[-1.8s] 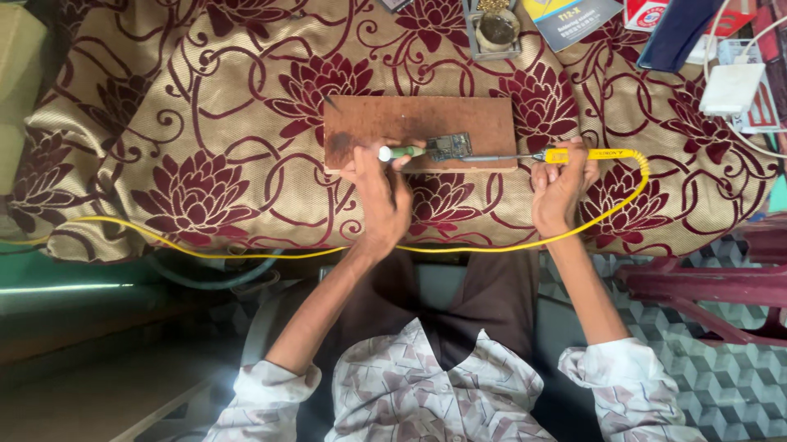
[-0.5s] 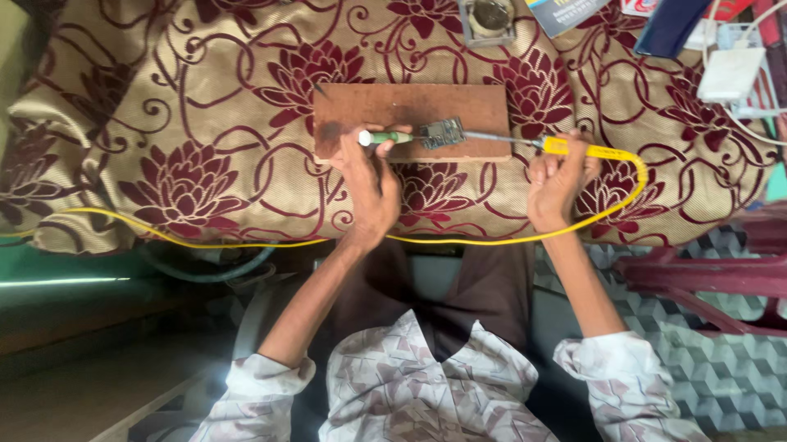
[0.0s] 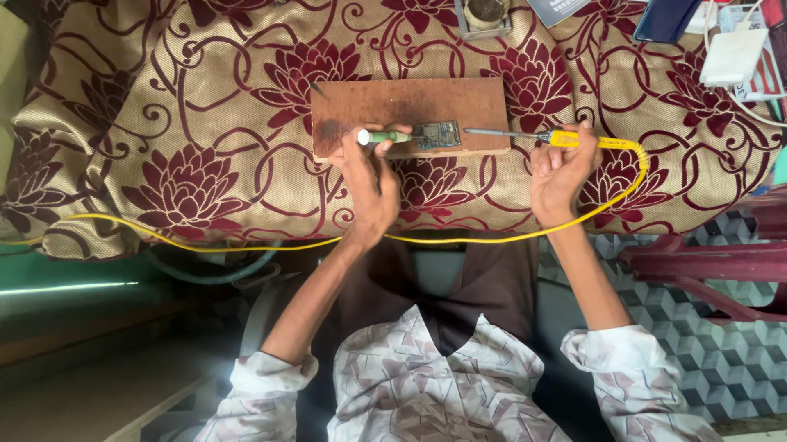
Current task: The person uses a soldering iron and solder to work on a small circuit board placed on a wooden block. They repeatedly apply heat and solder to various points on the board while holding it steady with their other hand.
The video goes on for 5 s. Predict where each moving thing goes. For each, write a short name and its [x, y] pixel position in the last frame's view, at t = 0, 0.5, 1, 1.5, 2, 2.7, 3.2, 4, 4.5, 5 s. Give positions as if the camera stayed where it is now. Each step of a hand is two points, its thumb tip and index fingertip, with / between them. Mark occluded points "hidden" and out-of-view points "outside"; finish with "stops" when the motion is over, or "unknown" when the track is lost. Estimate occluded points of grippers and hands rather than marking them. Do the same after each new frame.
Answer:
yellow soldering iron: [558, 138] [538, 133] [537, 135] [541, 138] [547, 140] [540, 150] [538, 147] [544, 151] [541, 154] [539, 156]
left hand: [378, 149]/[381, 130] [375, 150]/[377, 127] [372, 150]/[373, 126] [373, 144]/[373, 127] [376, 154]/[376, 132] [375, 156]/[371, 135] [370, 155]/[370, 134] [373, 154]/[372, 136] [372, 152]/[373, 136] [371, 156]/[363, 132]
right hand: [592, 126]/[568, 135] [570, 117]/[548, 130] [573, 119]/[549, 128] [579, 124]/[556, 134] [584, 129]/[555, 134] [564, 137]/[547, 146] [568, 137]/[546, 144] [572, 140]/[551, 148] [568, 143]/[551, 152] [562, 144]/[549, 157]

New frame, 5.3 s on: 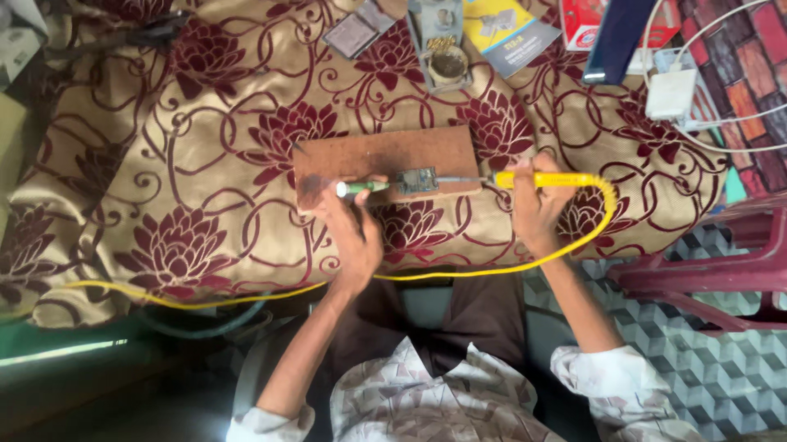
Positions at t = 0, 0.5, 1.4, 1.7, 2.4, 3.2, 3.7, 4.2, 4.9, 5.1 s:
yellow soldering iron: [509, 179] [491, 162] [481, 184] [484, 148] [507, 171] [510, 181] [509, 186] stops
left hand: [361, 203]/[355, 186] [364, 203]/[359, 188] [362, 203]/[357, 185] [363, 207]/[333, 186] [354, 204]/[330, 180] [355, 205]/[350, 190] [349, 204]/[330, 181] [354, 199]/[345, 183] [356, 209]/[335, 185] [356, 206]/[347, 187]
right hand: [522, 159]/[522, 180] [495, 138]/[507, 170] [475, 165]/[486, 190] [477, 119]/[487, 138] [520, 155]/[518, 183] [526, 166]/[518, 182] [526, 171]/[515, 177] [524, 172]/[514, 178] stops

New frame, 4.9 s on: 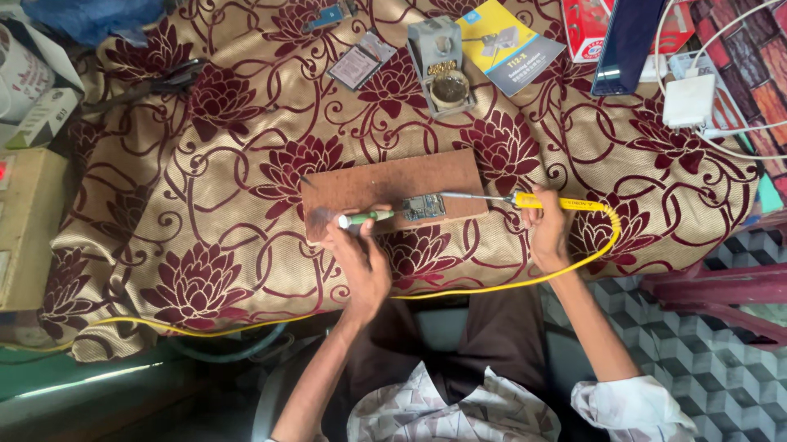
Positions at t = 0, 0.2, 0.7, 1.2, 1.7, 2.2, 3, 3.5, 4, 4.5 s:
yellow soldering iron: [524, 200] [526, 203] [516, 199] [500, 144] [527, 174] [516, 249] [504, 239] [499, 229] [494, 238] [488, 240]
green screwdriver with white cap: [364, 217] [364, 218] [365, 215] [376, 208] [375, 206] [369, 201] [368, 181] [378, 203] [374, 185] [379, 169]
left hand: [368, 232]/[347, 211] [368, 230]/[358, 213] [366, 227]/[356, 205] [375, 220]/[369, 206] [374, 218]/[369, 202] [369, 207]/[364, 196] [363, 200]/[363, 186] [373, 219]/[367, 207] [369, 198]/[364, 182] [380, 196]/[368, 171]
right hand: [540, 188]/[536, 202] [542, 191]/[533, 197] [524, 193]/[523, 195] [504, 128]/[520, 145] [539, 158]/[534, 185] [507, 247]/[530, 242] [506, 234]/[509, 236] [490, 229]/[497, 221] [491, 239]/[498, 230] [486, 242]/[491, 233]

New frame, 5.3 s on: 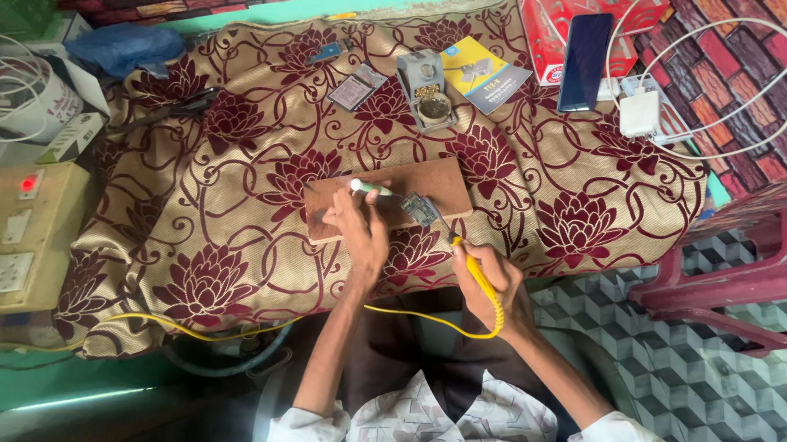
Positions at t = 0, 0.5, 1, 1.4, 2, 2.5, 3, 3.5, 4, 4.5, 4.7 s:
yellow soldering iron: [464, 250] [466, 252] [464, 248] [463, 249] [455, 255] [454, 254] [459, 248] [460, 244] [458, 247] [463, 229] [465, 214]
green screwdriver with white cap: [373, 189] [377, 189] [377, 195] [372, 190] [374, 187] [385, 180] [386, 183] [390, 186] [390, 185] [390, 202] [407, 215]
left hand: [371, 191]/[369, 187] [373, 201]/[367, 194] [378, 196]/[370, 190] [369, 197]/[361, 191] [370, 197]/[366, 188] [382, 198]/[378, 185] [384, 200]/[380, 191] [387, 202]/[384, 191] [388, 206]/[379, 190] [385, 216]/[383, 202] [398, 232]/[401, 208]
right hand: [457, 255]/[468, 253] [459, 253]/[470, 250] [455, 249]/[466, 249] [455, 250]/[466, 249] [446, 254]/[456, 255] [444, 253]/[455, 254] [450, 249]/[461, 246] [454, 241]/[465, 253] [451, 244]/[465, 259] [456, 224]/[475, 235] [460, 202]/[481, 219]

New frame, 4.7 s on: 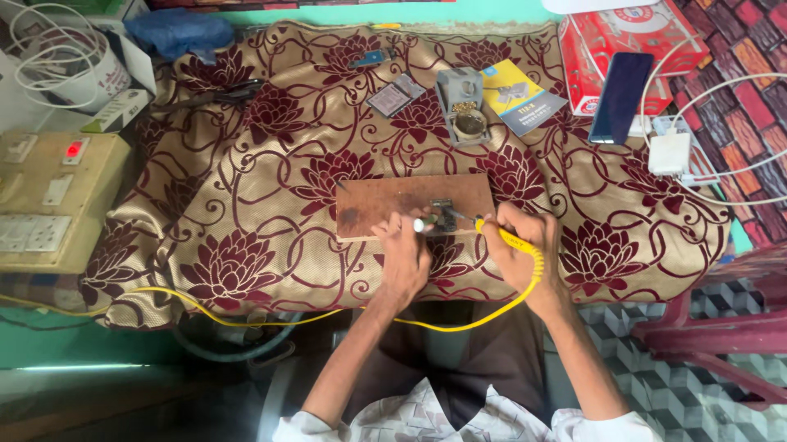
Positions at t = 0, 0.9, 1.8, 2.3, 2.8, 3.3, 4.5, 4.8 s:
yellow soldering iron: [489, 230] [492, 216] [489, 223] [489, 266] [495, 260] [503, 258] [560, 176] [526, 154]
green screwdriver with white cap: [427, 225] [414, 219] [423, 230] [421, 240] stops
left hand: [416, 240]/[423, 217] [411, 231]/[414, 211] [416, 244]/[425, 221] [416, 255]/[427, 230] [418, 252]/[430, 232] [419, 252]/[427, 232] stops
right hand: [485, 218]/[505, 236] [491, 202]/[511, 218] [482, 208]/[505, 226] [489, 259]/[502, 278] [496, 250]/[508, 268] [506, 250]/[515, 264] [558, 183]/[569, 173] [531, 160]/[536, 147]

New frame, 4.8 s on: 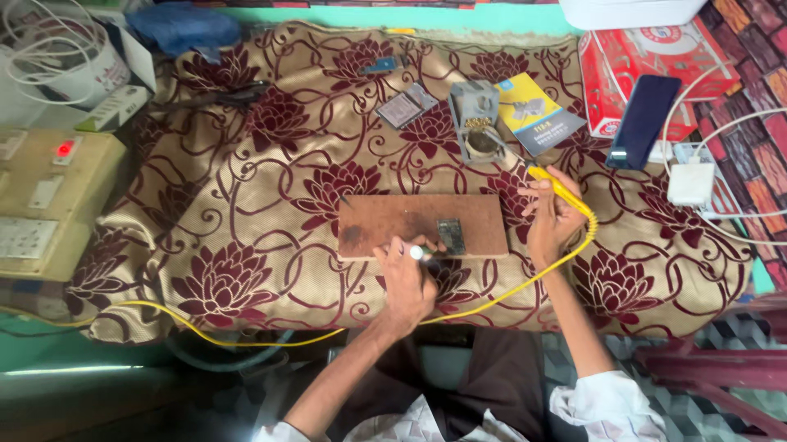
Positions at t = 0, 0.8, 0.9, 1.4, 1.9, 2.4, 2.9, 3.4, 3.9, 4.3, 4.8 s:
yellow soldering iron: [539, 173] [525, 175] [536, 181] [528, 252] [522, 253] [520, 258] [514, 247] [505, 249] [534, 273] [561, 236] [527, 170]
green screwdriver with white cap: [424, 253] [417, 254] [417, 252] [403, 246] [404, 246] [404, 246] [409, 245] stops
left hand: [419, 270]/[429, 245] [417, 272]/[425, 250] [416, 270]/[424, 248] [407, 270]/[413, 247] [407, 267]/[413, 245] [407, 268]/[412, 245] [412, 268]/[417, 246] stops
right hand: [544, 180]/[549, 166] [531, 175]/[530, 166] [549, 182]/[541, 177] [553, 249]/[539, 251] [544, 252]/[531, 252] [535, 257]/[529, 259] [523, 241]/[528, 252] [510, 239]/[517, 259] [550, 283]/[552, 285] [574, 249]/[575, 235] [534, 174]/[530, 159]

